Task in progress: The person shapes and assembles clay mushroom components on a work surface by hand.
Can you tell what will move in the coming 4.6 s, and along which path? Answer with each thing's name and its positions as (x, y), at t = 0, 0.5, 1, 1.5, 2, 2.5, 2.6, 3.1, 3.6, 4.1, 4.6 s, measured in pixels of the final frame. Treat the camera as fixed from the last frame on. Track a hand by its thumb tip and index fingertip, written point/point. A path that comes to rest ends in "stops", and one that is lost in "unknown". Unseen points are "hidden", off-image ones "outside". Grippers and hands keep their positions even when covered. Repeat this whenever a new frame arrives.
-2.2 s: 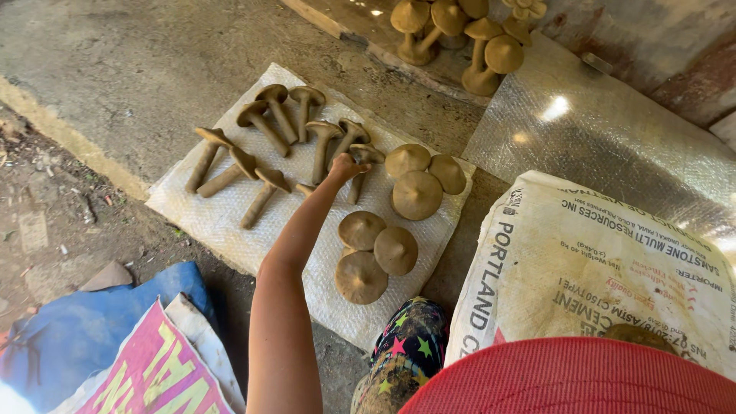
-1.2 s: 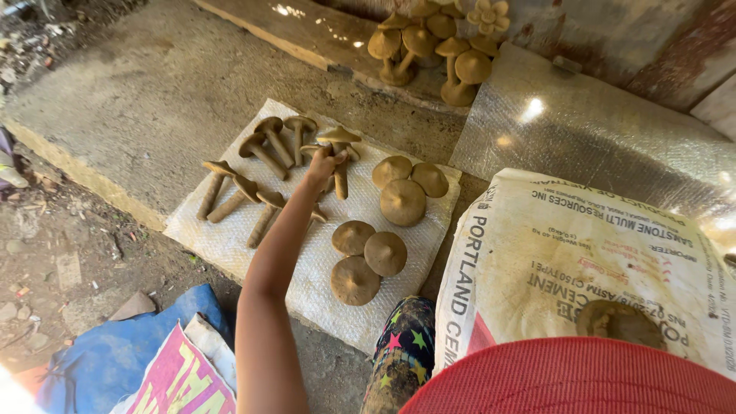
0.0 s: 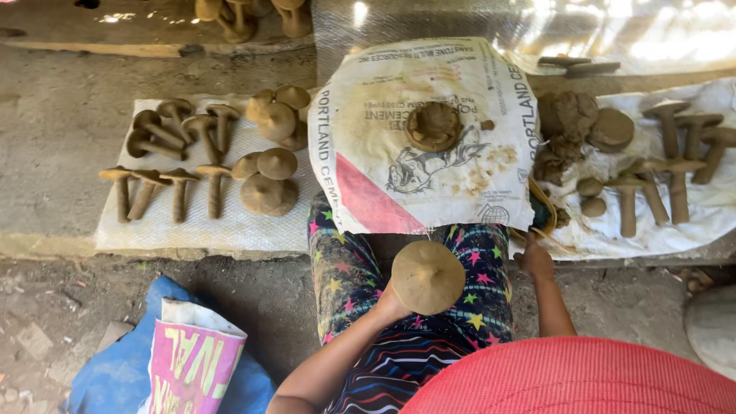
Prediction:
large clay mushroom: (427, 278) (432, 275) (427, 270) (422, 264) (420, 258) (407, 252) (410, 251) (414, 204) (439, 72) (440, 74) (429, 79)
left hand: (432, 277)/(431, 256) (432, 268)/(444, 251) (411, 247)/(442, 241) (440, 269)/(438, 251) (436, 267)/(430, 246) (433, 265)/(427, 236) (433, 266)/(426, 234) (422, 208)/(418, 170) (453, 83)/(454, 68) (453, 88)/(452, 73) (440, 89)/(439, 80)
right hand: (512, 254)/(525, 227) (474, 285)/(478, 247) (424, 287)/(431, 267) (403, 290)/(417, 236) (399, 268)/(417, 221) (401, 288)/(436, 216) (402, 288)/(430, 214) (454, 216)/(446, 196) (418, 119)/(428, 101) stops

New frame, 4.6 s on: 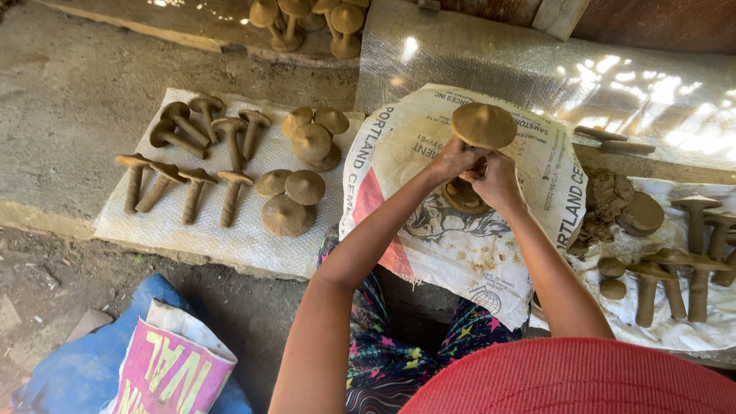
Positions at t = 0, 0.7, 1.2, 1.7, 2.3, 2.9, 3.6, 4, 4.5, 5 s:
large clay mushroom: (481, 136) (482, 136) (475, 144) (477, 142) (477, 137) (469, 143) (468, 145) (469, 144) (472, 143) (475, 144)
left hand: (491, 147)/(490, 137) (490, 153)/(487, 143) (482, 163)/(484, 149) (480, 165)/(478, 152) stops
right hand: (461, 175)/(473, 157) (459, 177)/(475, 156) (458, 215)/(496, 160) (465, 177)/(478, 156) (469, 174)/(475, 163) (464, 186)/(479, 159) (461, 190)/(467, 165) (451, 174)/(469, 162) (458, 171)/(474, 158) (453, 191)/(477, 163)

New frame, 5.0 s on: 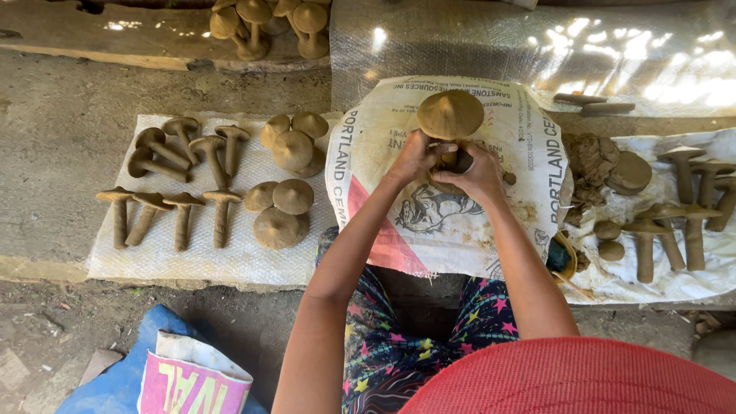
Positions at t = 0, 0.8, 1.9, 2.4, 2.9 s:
right hand: (434, 178)/(455, 146) (461, 148)/(459, 139) (443, 154)/(452, 135) (445, 156)/(455, 138) (450, 154)/(461, 137)

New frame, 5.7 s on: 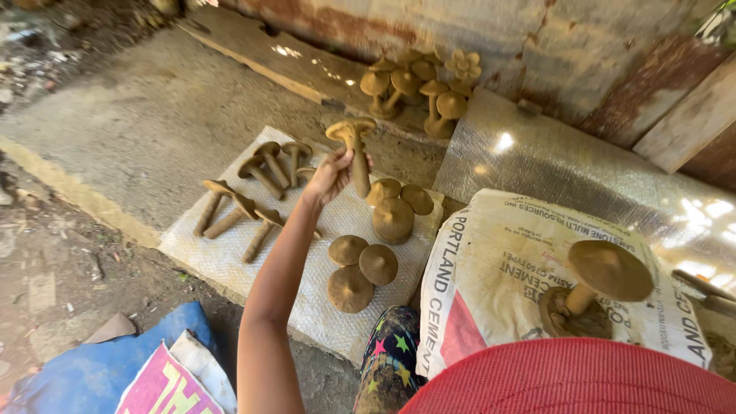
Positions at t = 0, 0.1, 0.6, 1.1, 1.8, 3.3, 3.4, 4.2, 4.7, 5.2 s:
large clay mushroom: (598, 281) (598, 281) (598, 281) (598, 281) (598, 281) (598, 281) (598, 281) (591, 243) stops
clay mushroom: (355, 149) (360, 167) (472, 386) outside outside outside outside (644, 276) (638, 267) (633, 259)
left hand: (350, 150)/(363, 149) (355, 169)/(367, 162) (483, 413)/outside outside outside outside/(616, 400) (571, 377)/(577, 319) (582, 284)/(569, 259) stops

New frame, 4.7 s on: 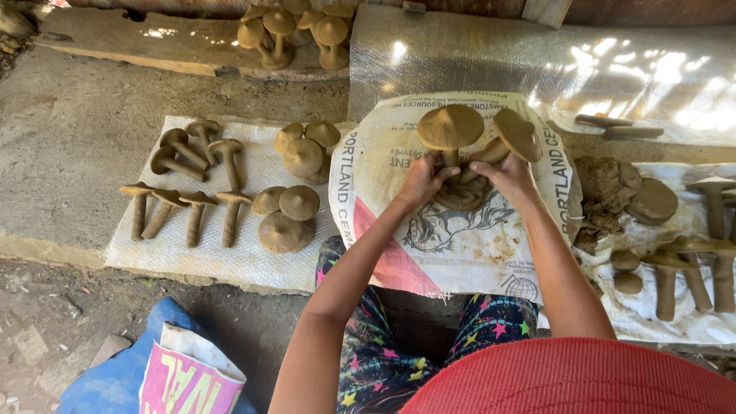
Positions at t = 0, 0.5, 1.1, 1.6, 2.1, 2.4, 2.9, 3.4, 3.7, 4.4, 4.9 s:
clay mushroom: (504, 143) (500, 138) (504, 142) (499, 142) (495, 142) (497, 141) (494, 140) (494, 139) (489, 138) (499, 139) (496, 139)
left hand: (458, 171)/(448, 155) (458, 167)/(449, 155) (455, 174)/(448, 161) (454, 176)/(443, 166) (412, 110)/(422, 84) (492, 123)/(512, 104) (488, 135)/(495, 130) (487, 133)/(495, 128) (486, 133)/(495, 127) (491, 134)/(499, 129) (490, 136)/(500, 128)
right hand: (472, 167)/(485, 146) (467, 163)/(493, 130) (467, 174)/(483, 144) (463, 177)/(490, 142) (463, 179)/(494, 128) (463, 176)/(493, 124) (462, 184)/(479, 136) (461, 182)/(478, 162) (478, 183)/(493, 151) (479, 173)/(487, 169) (461, 190)/(484, 174)

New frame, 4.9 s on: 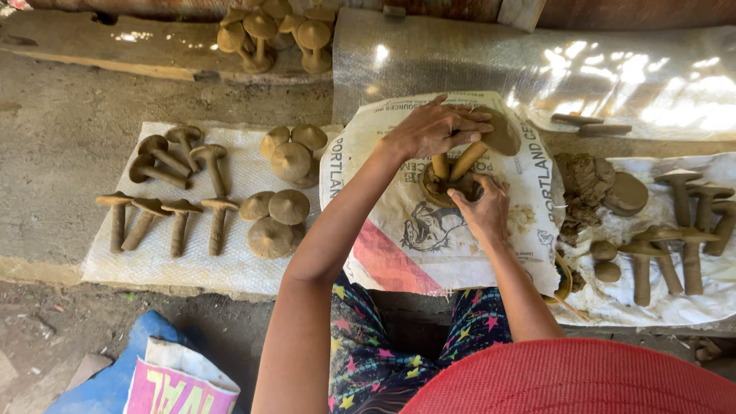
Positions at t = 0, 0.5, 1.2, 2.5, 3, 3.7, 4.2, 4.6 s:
left hand: (479, 139)/(488, 132) (483, 140)/(493, 132) (481, 145)/(492, 137) (481, 149)/(488, 138) stops
right hand: (450, 192)/(473, 176) (458, 194)/(472, 184) (456, 182)/(464, 171) (499, 170)/(499, 163) (466, 179)/(471, 169) (455, 183)/(467, 181) (451, 188)/(460, 172) (452, 187)/(465, 166)

